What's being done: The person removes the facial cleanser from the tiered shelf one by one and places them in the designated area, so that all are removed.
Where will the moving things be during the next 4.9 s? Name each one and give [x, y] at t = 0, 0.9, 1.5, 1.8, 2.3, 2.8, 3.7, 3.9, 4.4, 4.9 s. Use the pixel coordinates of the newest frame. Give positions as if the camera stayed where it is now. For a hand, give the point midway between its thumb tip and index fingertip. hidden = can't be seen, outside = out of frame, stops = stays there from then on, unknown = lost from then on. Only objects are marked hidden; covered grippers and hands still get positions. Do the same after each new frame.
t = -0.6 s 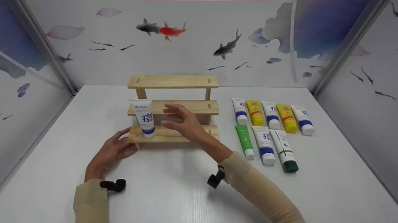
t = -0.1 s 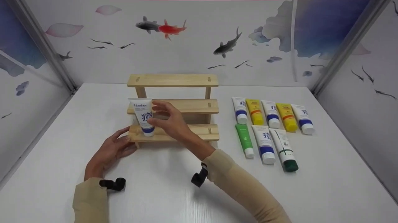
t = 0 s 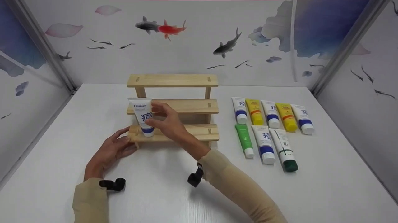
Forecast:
white facial cleanser tube with blue band: [144, 116] [153, 120] [179, 113] [201, 111] [247, 111] [279, 123] [305, 144] [304, 148] [300, 150] [300, 150]
right hand: [152, 113] [157, 117] [184, 108] [206, 105] [253, 102] [285, 112] [310, 130] [309, 135] [305, 139] [304, 138]

